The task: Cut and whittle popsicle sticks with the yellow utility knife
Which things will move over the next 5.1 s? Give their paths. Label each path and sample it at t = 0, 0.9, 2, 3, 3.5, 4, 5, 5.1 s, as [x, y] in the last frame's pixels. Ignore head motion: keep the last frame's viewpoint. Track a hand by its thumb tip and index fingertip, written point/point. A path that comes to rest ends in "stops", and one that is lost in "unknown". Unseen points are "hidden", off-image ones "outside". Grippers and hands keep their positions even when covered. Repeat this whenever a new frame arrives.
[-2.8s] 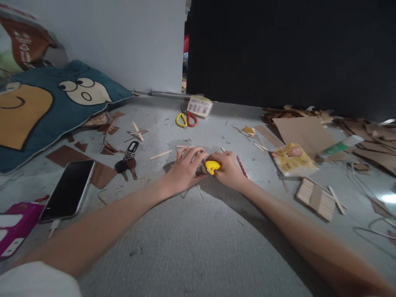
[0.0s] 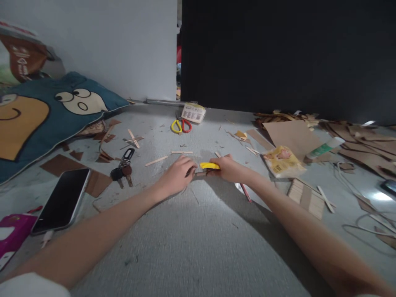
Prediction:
yellow utility knife: [209, 167] [212, 166] [215, 158] [224, 166] [227, 166] [218, 169] [215, 164] [214, 165]
pale popsicle stick: [182, 153] [182, 153] [182, 153] [183, 147] [193, 151] [190, 151] stops
cut popsicle stick: [202, 174] [200, 170] [204, 170] [201, 162] [206, 157] [201, 160] stops
left hand: [195, 169]/[199, 171] [197, 170]/[197, 175] [199, 171]/[198, 176] [180, 154]/[182, 157] [189, 160]/[191, 161] stops
right hand: [207, 172]/[210, 174] [201, 169]/[212, 174] [203, 161]/[217, 167] [212, 161]/[215, 170] [217, 156]/[222, 171] [206, 164]/[215, 177] [202, 162]/[216, 173] [202, 164]/[216, 173]

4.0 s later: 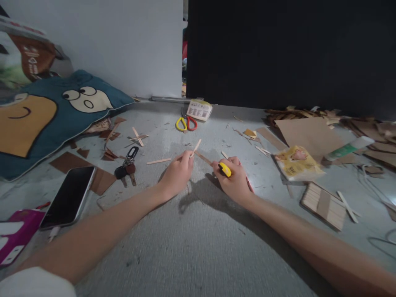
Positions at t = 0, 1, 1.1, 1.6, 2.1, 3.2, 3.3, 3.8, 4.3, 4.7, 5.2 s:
yellow utility knife: [225, 169] [221, 164] [220, 166] [225, 168] [228, 165] [230, 187] [230, 188] [229, 184] [230, 179] [230, 174] [224, 178]
pale popsicle stick: [195, 149] [194, 152] [195, 152] [188, 146] [190, 146] [204, 154] [204, 154] [203, 155] [203, 153] [201, 152] [198, 150]
cut popsicle stick: [206, 159] [204, 159] [205, 159] [206, 159] [202, 174] stops
left hand: [192, 159]/[194, 159] [191, 159]/[193, 162] [191, 160]/[194, 162] [187, 152]/[189, 154] [191, 155]/[189, 161] [200, 164]/[200, 170] [200, 164]/[201, 170] [197, 166]/[199, 170] [196, 165]/[199, 168] [196, 164]/[198, 168] [198, 157]/[197, 166]
right hand: [212, 164]/[221, 177] [207, 162]/[222, 173] [207, 163]/[222, 174] [212, 162]/[223, 175] [218, 162]/[219, 167] [213, 175]/[214, 170] [214, 174]/[214, 170] [212, 170]/[214, 172] [214, 163]/[215, 166] [215, 160]/[215, 164] [209, 163]/[206, 161]

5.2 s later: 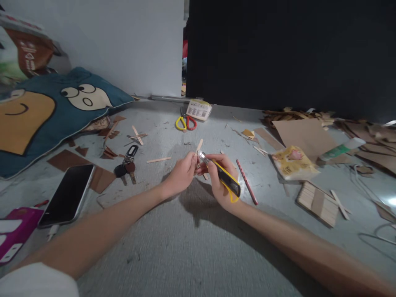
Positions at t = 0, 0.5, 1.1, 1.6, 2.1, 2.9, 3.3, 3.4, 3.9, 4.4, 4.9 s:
yellow utility knife: [223, 177] [232, 169] [229, 177] [226, 179] [230, 169] [238, 160] [239, 158] [236, 164] [238, 165] [237, 161] [239, 171]
right hand: [209, 162]/[206, 159] [216, 154]/[213, 157] [210, 163]/[210, 161] [208, 164]/[209, 163] [214, 155]/[213, 158] [221, 149]/[218, 156] [221, 149]/[218, 156] [219, 152]/[216, 157] [220, 154]/[216, 159] [221, 152]/[217, 156] [225, 157]/[221, 157]

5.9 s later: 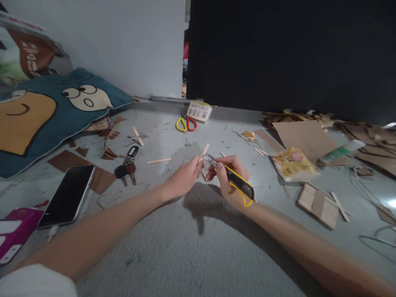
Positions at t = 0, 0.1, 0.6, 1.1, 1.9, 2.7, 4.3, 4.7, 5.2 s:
yellow utility knife: [233, 178] [233, 178] [228, 179] [228, 181] [229, 183] [229, 177] hidden [235, 171] [239, 163]

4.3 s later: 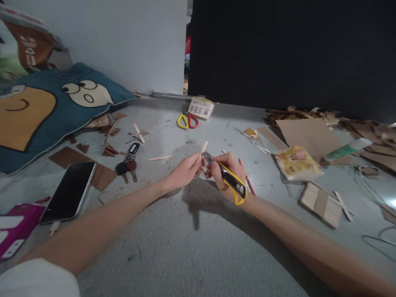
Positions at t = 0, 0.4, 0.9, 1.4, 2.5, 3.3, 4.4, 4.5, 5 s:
yellow utility knife: hidden [237, 168] [242, 160] [243, 167] [243, 162] [234, 169] [232, 179] [235, 177] [240, 169]
left hand: [204, 157]/[202, 167] [206, 161]/[204, 171] [208, 161]/[204, 172] [208, 162]/[205, 172] [208, 160]/[205, 172] [201, 152]/[201, 157] [205, 159]/[205, 162] [205, 159]/[206, 163] [207, 161]/[208, 165]

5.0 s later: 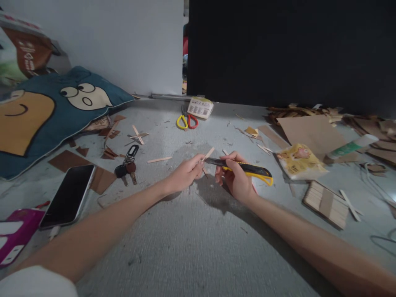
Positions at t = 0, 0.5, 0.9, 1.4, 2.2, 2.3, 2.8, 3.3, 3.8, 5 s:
yellow utility knife: [241, 169] [240, 178] [240, 178] [243, 171] [247, 174] [246, 182] [223, 177] [220, 177] [217, 175] [210, 172]
pale popsicle stick: [206, 156] [207, 155] [207, 155] [208, 158] [204, 154] [202, 154] [209, 156] [209, 156] [208, 156] [193, 144]
left hand: [207, 162]/[208, 166] [207, 162]/[206, 169] [207, 162]/[205, 169] [207, 162]/[206, 172] [206, 159]/[205, 167] [204, 160]/[205, 165] [206, 168]/[208, 170] [206, 169]/[209, 169] [206, 167]/[206, 171] [197, 150]/[196, 157]
right hand: [225, 159]/[223, 162] [224, 167]/[222, 167] [224, 166]/[222, 167] [227, 162]/[224, 165] [233, 162]/[226, 163] [229, 166]/[223, 164] [210, 163]/[208, 163] [209, 163]/[207, 165] [205, 163]/[207, 165] [209, 173]/[209, 170]

